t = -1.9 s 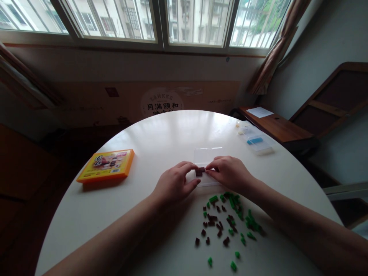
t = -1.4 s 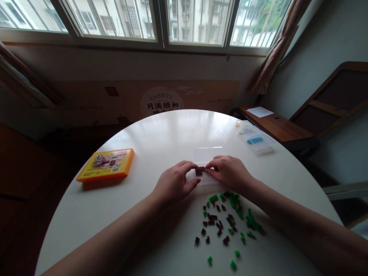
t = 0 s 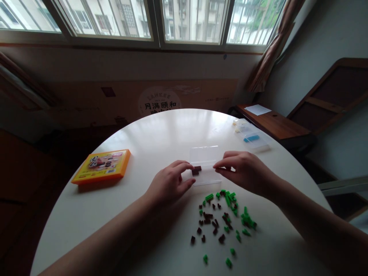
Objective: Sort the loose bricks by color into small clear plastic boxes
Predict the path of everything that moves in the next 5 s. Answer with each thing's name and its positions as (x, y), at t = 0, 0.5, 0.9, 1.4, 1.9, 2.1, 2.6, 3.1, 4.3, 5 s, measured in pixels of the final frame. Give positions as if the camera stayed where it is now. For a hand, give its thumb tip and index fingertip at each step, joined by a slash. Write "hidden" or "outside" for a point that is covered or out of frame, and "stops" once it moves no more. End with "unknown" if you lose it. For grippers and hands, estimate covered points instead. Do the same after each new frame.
small brown brick: hidden hidden hidden (218, 189) (214, 172) (211, 170) (209, 172) (206, 173) (198, 173) (198, 173)
right hand: (218, 171)/(214, 172) (229, 194)/(228, 202) (225, 192)/(228, 199) (222, 190)/(226, 197) (217, 173)/(214, 176) (213, 169)/(210, 172) (214, 167)/(208, 168) (210, 172)/(206, 173) (209, 173)/(198, 173) (209, 173)/(197, 172)

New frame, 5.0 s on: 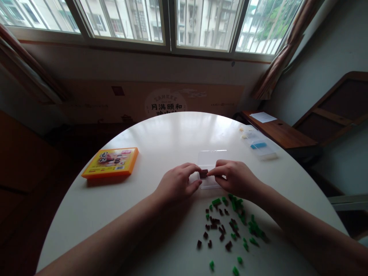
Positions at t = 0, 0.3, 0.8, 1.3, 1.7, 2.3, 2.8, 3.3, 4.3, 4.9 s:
small brown brick: hidden hidden hidden hidden hidden hidden (231, 194) (231, 194) (231, 196) (219, 188)
left hand: (198, 183)/(203, 174) (199, 182)/(203, 174) (198, 182)/(203, 174) (199, 182)/(203, 174) (197, 183)/(202, 176) (196, 199)/(202, 202) (195, 197)/(202, 198) (195, 196)/(202, 197) (195, 195)/(203, 197) (212, 189)/(214, 187)
right hand: (217, 176)/(204, 175) (216, 176)/(204, 174) (217, 176)/(205, 174) (217, 175)/(205, 176) (233, 197)/(226, 201) (243, 200)/(238, 207) (242, 196)/(234, 200) (241, 190)/(236, 195) (237, 196)/(235, 203) (224, 193)/(218, 193)

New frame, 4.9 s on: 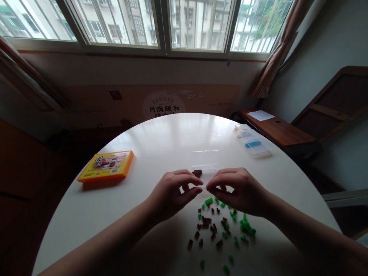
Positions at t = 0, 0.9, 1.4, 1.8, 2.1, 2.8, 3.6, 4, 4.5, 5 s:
small brown brick: (208, 189) (203, 187) (203, 186) (208, 173) (205, 176) (203, 176) stops
left hand: (202, 190)/(204, 187) (203, 189)/(202, 190) (200, 187)/(201, 187) (192, 179)/(194, 173) (192, 183)/(195, 174) stops
right hand: (212, 193)/(207, 193) (208, 193)/(204, 188) (207, 189)/(203, 186) (211, 173)/(208, 174) (209, 177)/(205, 177) (209, 179)/(205, 181) (207, 178)/(204, 179) (206, 177)/(203, 178) (207, 177)/(205, 180) (206, 180)/(202, 182)

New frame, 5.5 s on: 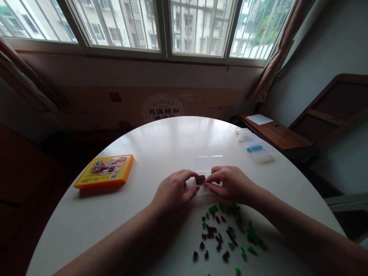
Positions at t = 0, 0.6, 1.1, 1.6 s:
left hand: (196, 188)/(198, 178) (197, 188)/(199, 180) (194, 181)/(195, 180) (196, 206)/(182, 208)
right hand: (209, 185)/(204, 188) (216, 174)/(212, 177) (243, 169)/(237, 170) (249, 208)/(241, 217)

